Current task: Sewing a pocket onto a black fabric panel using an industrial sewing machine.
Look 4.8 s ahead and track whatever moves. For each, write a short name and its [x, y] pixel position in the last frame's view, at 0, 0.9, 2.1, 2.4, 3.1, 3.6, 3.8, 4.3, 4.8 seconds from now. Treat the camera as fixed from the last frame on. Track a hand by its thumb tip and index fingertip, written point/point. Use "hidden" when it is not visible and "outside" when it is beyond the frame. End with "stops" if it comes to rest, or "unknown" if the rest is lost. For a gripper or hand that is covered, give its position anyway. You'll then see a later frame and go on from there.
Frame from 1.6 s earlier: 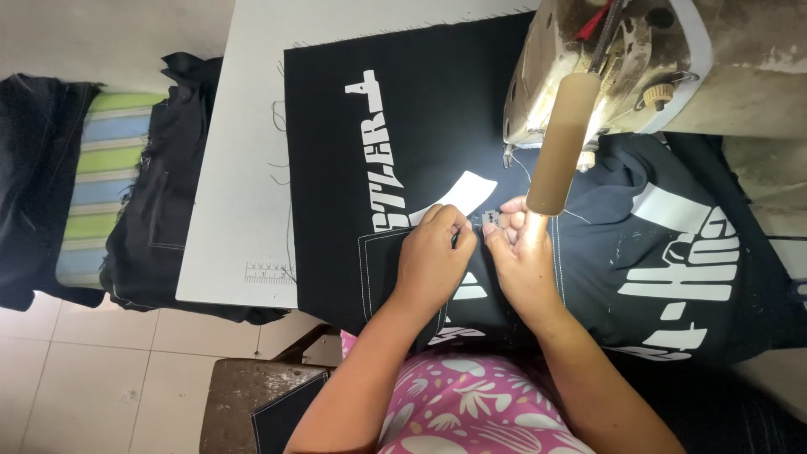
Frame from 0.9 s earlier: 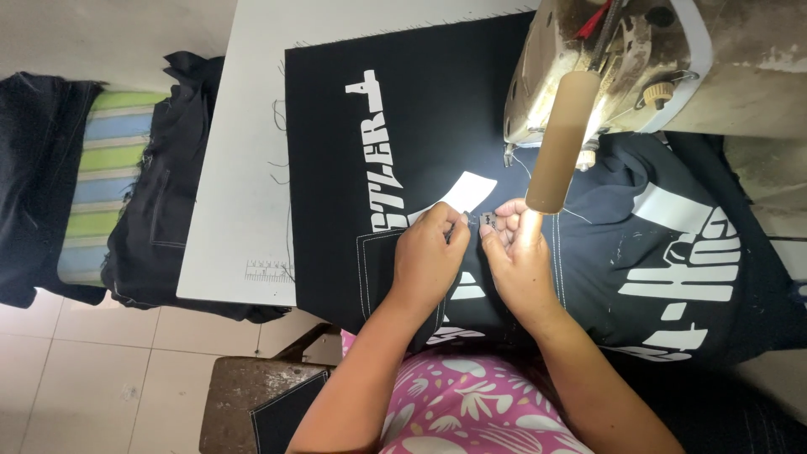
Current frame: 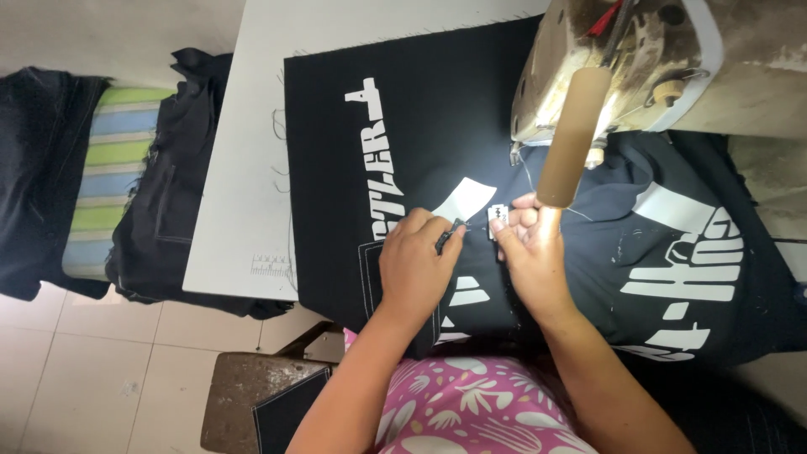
black fabric panel with white print and pocket: [507, 212] [503, 212] [501, 215] [503, 215] [509, 209] [535, 210] [530, 212] [526, 206] [524, 203]
razor blade: [497, 219] [475, 223] [470, 228] [469, 227] [551, 220] [557, 223] [535, 225] [499, 224] [489, 230]
left hand: [462, 231]/[451, 233] [460, 232]/[451, 238] [452, 235]/[446, 246] [451, 236]/[445, 246] [444, 234]/[463, 205] [509, 231]/[497, 216] [485, 221]/[475, 220] [480, 224]/[473, 222] [474, 225]/[470, 225]
right hand: [498, 220]/[516, 204] [480, 229]/[495, 213] [475, 233]/[488, 220] [475, 234]/[487, 221] [550, 220]/[579, 203] [556, 234]/[586, 212] [534, 226]/[560, 209] [503, 228]/[520, 215] [495, 237]/[506, 225]

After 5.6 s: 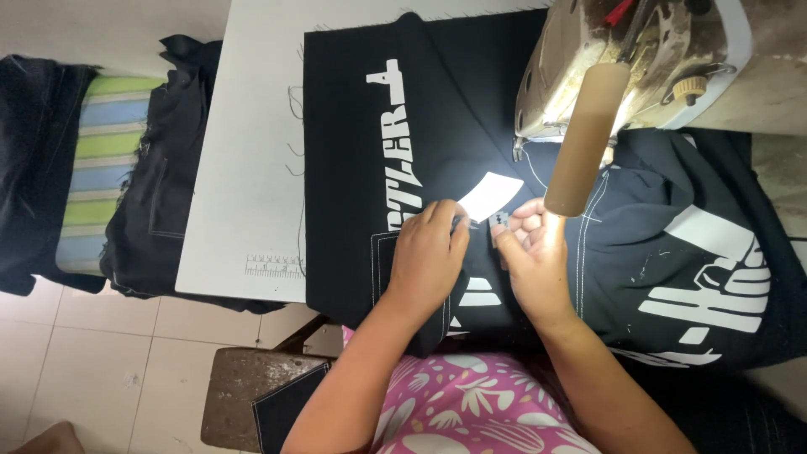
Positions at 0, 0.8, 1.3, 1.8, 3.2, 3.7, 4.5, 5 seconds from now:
black fabric panel with white print and pocket: [530, 204] [523, 206] [520, 206] [519, 206] [517, 207] [517, 205] [522, 209] [555, 215]
razor blade: [498, 223] [484, 225] [480, 229] [478, 227] [473, 233] [470, 229] [556, 228] [530, 227]
left hand: [463, 221]/[463, 218] [468, 224]/[461, 228] [461, 223]/[457, 229] [460, 226]/[455, 232] [445, 228]/[442, 235] [444, 233]/[440, 239] [444, 224]/[464, 194] [511, 239]/[489, 226]
right hand: [500, 226]/[519, 214] [489, 233]/[502, 219] [485, 236]/[495, 223] [484, 234]/[494, 223] [478, 240]/[486, 232] [476, 237]/[487, 229] [555, 231]/[579, 215] [530, 233]/[555, 213]

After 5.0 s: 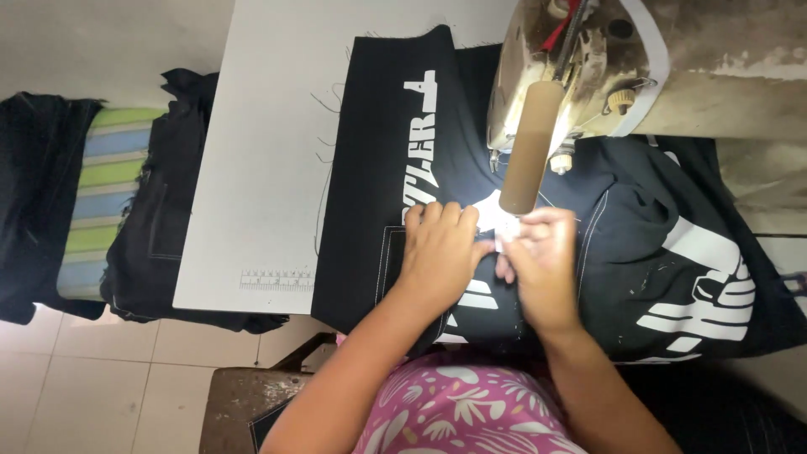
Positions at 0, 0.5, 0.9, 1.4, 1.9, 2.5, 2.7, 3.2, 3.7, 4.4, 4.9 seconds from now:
razor blade: [506, 232] [479, 232] [475, 234] [471, 236] [470, 239] [547, 229] [586, 242] [508, 239] [480, 237] [491, 240] [472, 235]
left hand: [490, 245]/[469, 234] [461, 238]/[453, 238] [458, 239]/[453, 239] [450, 236]/[446, 239] [436, 235]/[434, 238] [422, 222]/[446, 193] [448, 212]/[472, 191] [467, 236]/[459, 234] [465, 238]/[459, 238] [441, 224]/[441, 226] [455, 232]/[447, 238]
right hand: [506, 238]/[527, 219] [483, 236]/[498, 223] [481, 239]/[491, 228] [476, 242]/[486, 232] [475, 244]/[485, 233] [548, 230]/[569, 217] [586, 246]/[612, 233] [507, 233]/[530, 218] [484, 241]/[496, 231] [489, 239]/[508, 224] [473, 240]/[488, 227]

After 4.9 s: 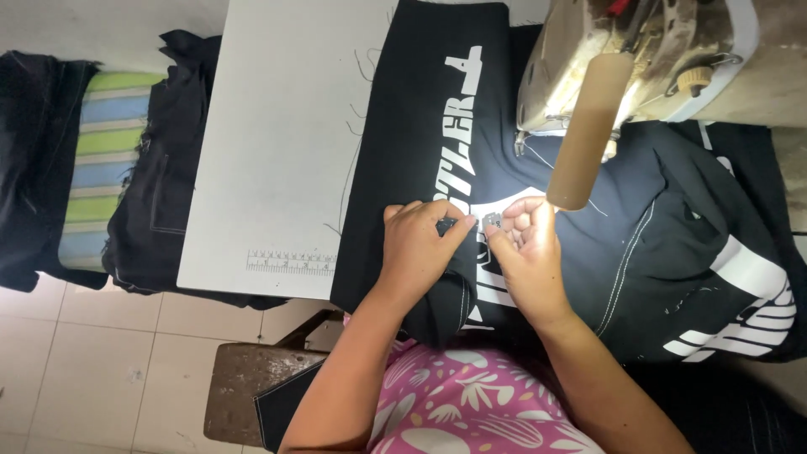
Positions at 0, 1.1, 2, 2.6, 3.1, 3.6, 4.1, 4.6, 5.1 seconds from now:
razor blade: [492, 222] [485, 225] [491, 223] [476, 225] [473, 224] [477, 225] [474, 229] [470, 231] [464, 231]
left hand: [474, 219]/[465, 225] [469, 221]/[460, 227] [466, 230]/[450, 225] [452, 228]/[450, 229] [450, 228]/[449, 232] [440, 217]/[437, 228] [453, 238]/[446, 236] [450, 238]/[446, 240] [444, 237]/[436, 240]
right hand: [492, 228]/[509, 214] [490, 232]/[499, 222] [491, 225]/[508, 212] [479, 230]/[492, 217] [476, 231]/[487, 222] [479, 229]/[494, 215] [480, 236]/[490, 222] [473, 239]/[482, 227] [469, 239]/[480, 230]

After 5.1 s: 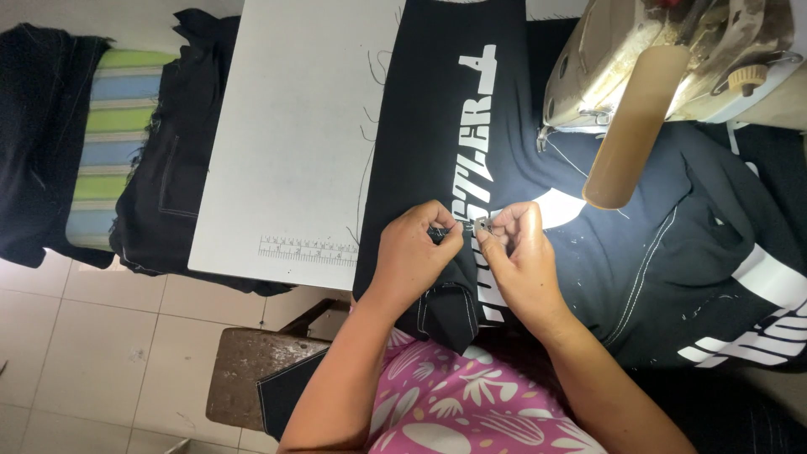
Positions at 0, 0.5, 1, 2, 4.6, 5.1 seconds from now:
black fabric panel with white print and pocket: [580, 214] [548, 198] [552, 218] outside stops
razor blade: [482, 226] [658, 231] hidden hidden hidden hidden
left hand: [461, 230]/[452, 234] [393, 160]/[417, 134] [448, 144]/[434, 99] outside outside outside
right hand: [485, 233]/[498, 225] [649, 238]/[686, 231] outside [723, 265]/[747, 264] unknown

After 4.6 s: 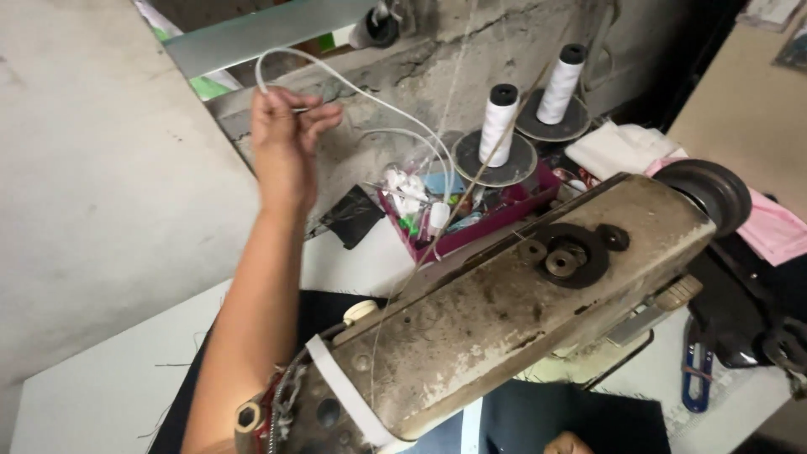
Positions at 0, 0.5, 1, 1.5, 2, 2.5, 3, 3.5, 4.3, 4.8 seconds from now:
black fabric panel with white print and pocket: [517, 422] [517, 422] outside outside outside outside outside outside outside outside
white charging cable: [366, 96] [442, 159] hidden hidden hidden hidden hidden hidden hidden hidden
left hand: [265, 94]/[293, 100] [400, 219]/[409, 167] outside outside outside outside outside outside outside outside

